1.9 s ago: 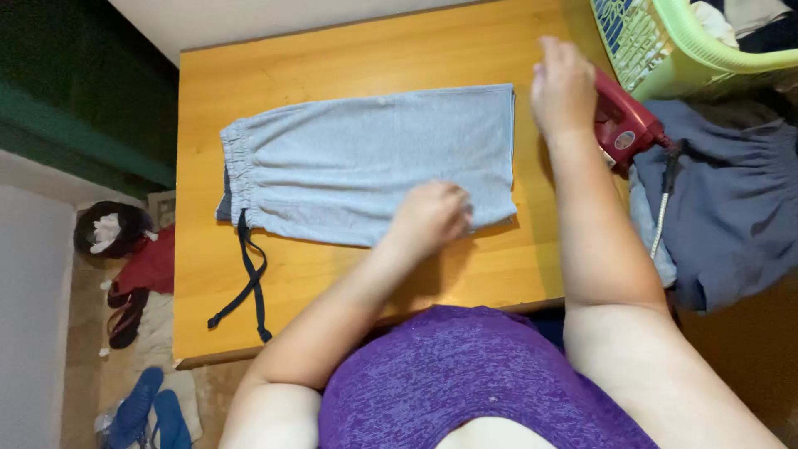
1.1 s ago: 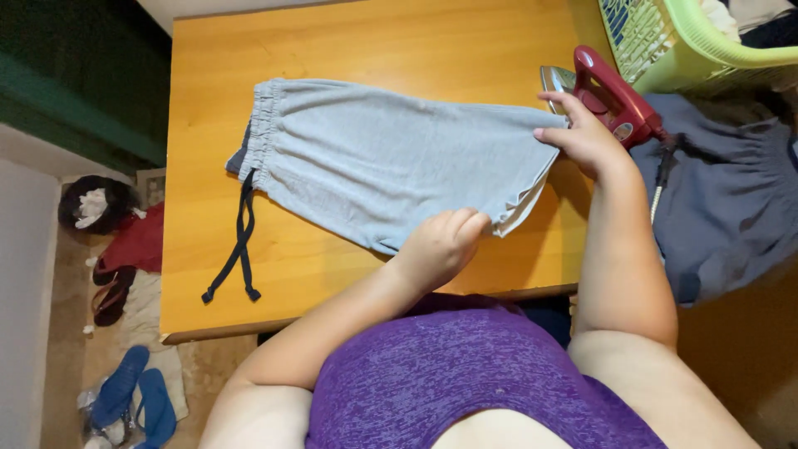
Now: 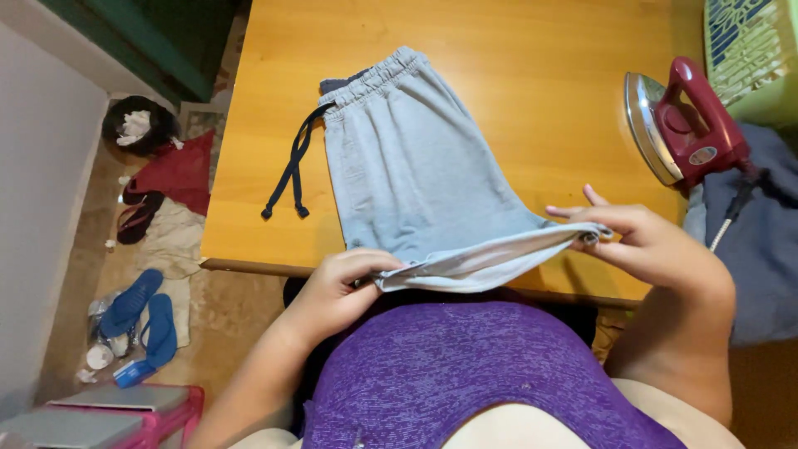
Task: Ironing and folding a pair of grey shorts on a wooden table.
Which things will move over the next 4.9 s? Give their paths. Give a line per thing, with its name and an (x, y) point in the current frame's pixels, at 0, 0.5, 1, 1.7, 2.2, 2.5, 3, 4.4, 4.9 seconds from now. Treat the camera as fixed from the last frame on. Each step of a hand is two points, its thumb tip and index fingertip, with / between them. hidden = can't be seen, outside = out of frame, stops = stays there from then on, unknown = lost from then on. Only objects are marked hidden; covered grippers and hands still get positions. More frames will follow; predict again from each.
light grey drawstring shorts: (421, 185) (413, 144) (407, 154) (418, 132) (463, 152) (464, 160) (472, 167) (484, 163) (476, 157)
left hand: (379, 289)/(398, 273) (329, 107)/(317, 84) (339, 104)/(336, 104) (421, 168)/(401, 121) (386, 120)/(383, 91) (391, 125)/(387, 119) (387, 138)/(386, 129) (407, 129)/(423, 131) (439, 147)/(446, 110)
right hand: (583, 249)/(555, 227) (467, 38)/(474, 11) (437, 70)/(448, 62) (428, 136)/(430, 100) (486, 153)/(497, 117) (453, 124)/(456, 77) (442, 138)/(425, 120) (447, 105)/(440, 87) (494, 122)/(509, 94)

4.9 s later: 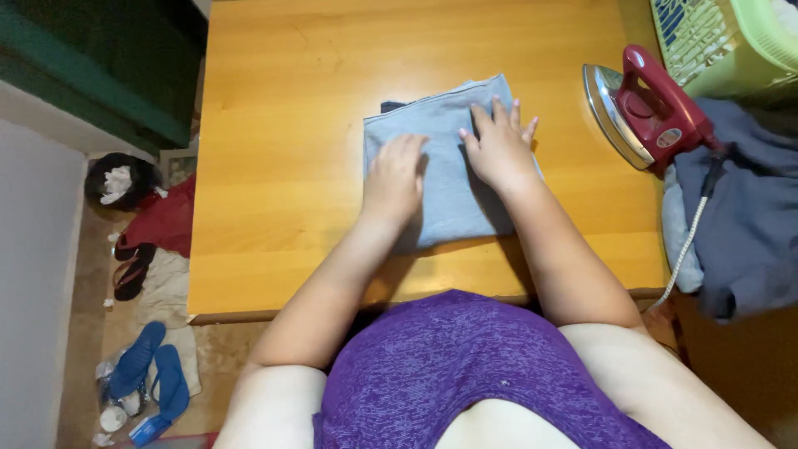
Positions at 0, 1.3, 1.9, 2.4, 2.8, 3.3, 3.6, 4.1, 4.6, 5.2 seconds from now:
light grey drawstring shorts: (449, 168) (457, 166) (440, 170) (444, 155) (442, 163) (442, 148) (438, 146) (429, 157) (428, 153) (438, 150)
dark red clothes iron: (645, 112) (639, 120) (547, 178) (499, 128) (488, 101) (517, 165) (518, 171) (459, 108) (478, 139) (504, 154)
left hand: (410, 163)/(411, 127) (465, 216)/(444, 167) (435, 179)/(419, 123) (450, 188)/(431, 118) (452, 193)/(424, 122) (438, 168)/(419, 115) (430, 158)/(410, 110) (439, 177)/(386, 112) (430, 179)/(392, 109) (432, 179)/(408, 101)
right hand: (462, 131)/(473, 102) (645, 105)/(661, 87) (566, 159)/(575, 123) (505, 120)/(507, 75) (492, 85)/(493, 43) (527, 162)/(517, 119) (537, 168)/(531, 125) (466, 99)/(454, 63) (487, 129)/(475, 91) (516, 147)/(522, 102)

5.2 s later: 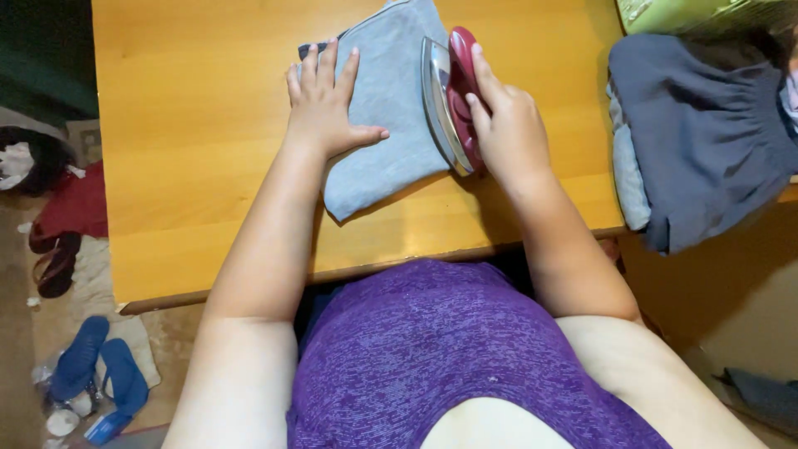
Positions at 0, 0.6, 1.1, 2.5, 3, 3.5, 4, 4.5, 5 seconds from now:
light grey drawstring shorts: (389, 106) (398, 138) (390, 109) (386, 105) (380, 96) (391, 129) (383, 100) (388, 92) (388, 94)
dark red clothes iron: (456, 104) (421, 49) (458, 118) (474, 113) (442, 84) (413, 48) (431, 121) stops
left hand: (384, 138)/(352, 50) (375, 112)/(361, 74) (354, 91)/(345, 56) (366, 90)/(347, 46) (355, 80)/(340, 34) (362, 109)/(349, 68) (346, 72)/(336, 34) (334, 59)/(324, 25) (332, 62)/(327, 30)
right hand: (470, 99)/(475, 47) (429, 28)/outside (469, 108)/(465, 63) (484, 102)/(481, 55) (457, 76)/(460, 21) (419, 25)/outside (441, 117)/(438, 68) (446, 113)/(444, 59) (448, 110)/(451, 58)

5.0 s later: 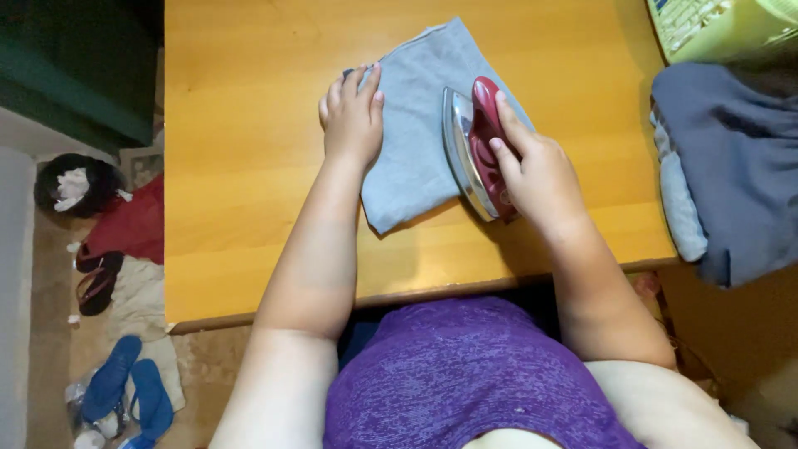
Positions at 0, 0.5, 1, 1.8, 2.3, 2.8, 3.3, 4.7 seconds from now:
light grey drawstring shorts: (430, 125) (447, 149) (424, 121) (444, 152) (433, 143) (428, 136) (434, 145) (436, 131)
dark red clothes iron: (481, 150) (428, 100) (464, 155) (424, 82) (436, 110) (471, 163) (441, 111) (378, 101)
left hand: (379, 95)/(375, 66) (394, 115)/(389, 83) (367, 93)/(366, 66) (385, 117)/(379, 88) (374, 107)/(371, 81) (375, 104)/(374, 76) (382, 120)/(375, 92) (342, 116)/(342, 112)
right hand: (494, 142)/(498, 93) (432, 83)/(429, 38) (473, 147)/(470, 98) (431, 65)/(431, 18) (440, 100)/(438, 52) (482, 160)/(479, 110) (445, 94)/(441, 50) (378, 79)/(371, 36)

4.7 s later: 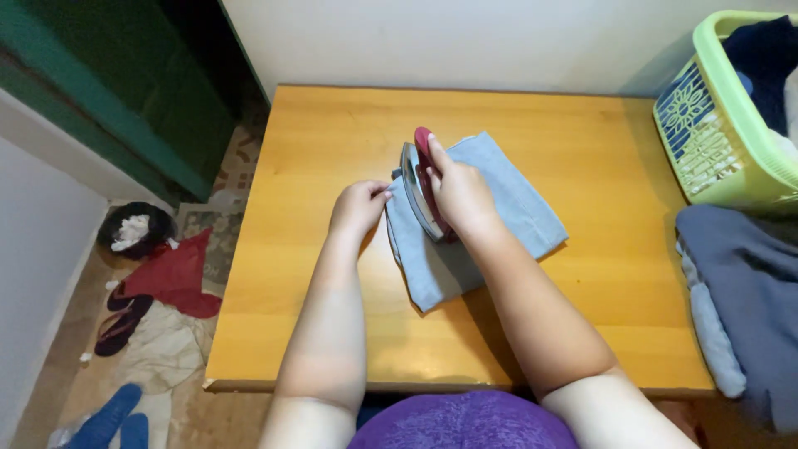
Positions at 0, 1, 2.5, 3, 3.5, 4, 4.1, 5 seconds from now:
light grey drawstring shorts: (471, 218) (462, 204) (464, 217) (456, 207) (456, 203) (465, 190) (465, 190) (455, 208)
dark red clothes iron: (426, 187) (438, 220) (411, 197) (406, 232) (426, 264) (413, 208) (414, 213) (536, 270)
left hand: (390, 194)/(389, 190) (374, 185)/(385, 180) (365, 179)/(380, 172) (365, 177)/(377, 169) (367, 167)/(383, 164) (364, 173)/(379, 169) (366, 174)/(377, 167) (411, 222)/(380, 222)
right hand: (430, 170)/(429, 136) (444, 210)/(447, 170) (413, 181)/(417, 144) (410, 225)/(409, 184) (432, 265)/(432, 224) (413, 197)/(416, 161) (413, 204)/(418, 165) (547, 258)/(560, 214)

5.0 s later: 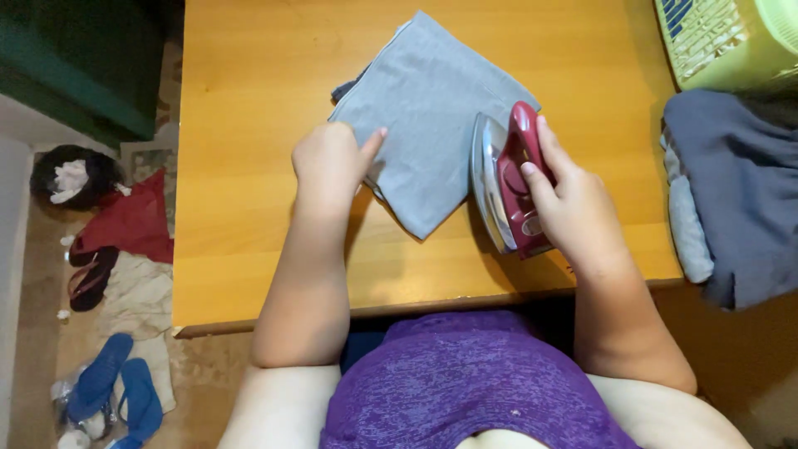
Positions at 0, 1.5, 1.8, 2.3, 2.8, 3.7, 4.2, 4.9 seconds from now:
light grey drawstring shorts: (426, 122) (413, 131) (410, 128) (423, 134) (396, 118) (411, 116) (399, 89) (428, 120)
dark red clothes iron: (516, 181) (510, 178) (478, 119) (458, 64) (478, 171) (446, 76) (497, 161) (458, 50)
left hand: (381, 145)/(348, 149) (376, 104)/(344, 85) (412, 148)/(380, 84) (415, 149)/(378, 91) (388, 126)/(355, 67) (393, 148)/(332, 82) (362, 110)/(293, 73) (390, 149)/(325, 84)
right hand: (527, 167)/(541, 116) (519, 171)/(531, 123) (488, 105)/(503, 57) (463, 42)/outside (486, 170)/(497, 120) (448, 57)/(445, 12) (507, 156)/(513, 108) (460, 23)/outside

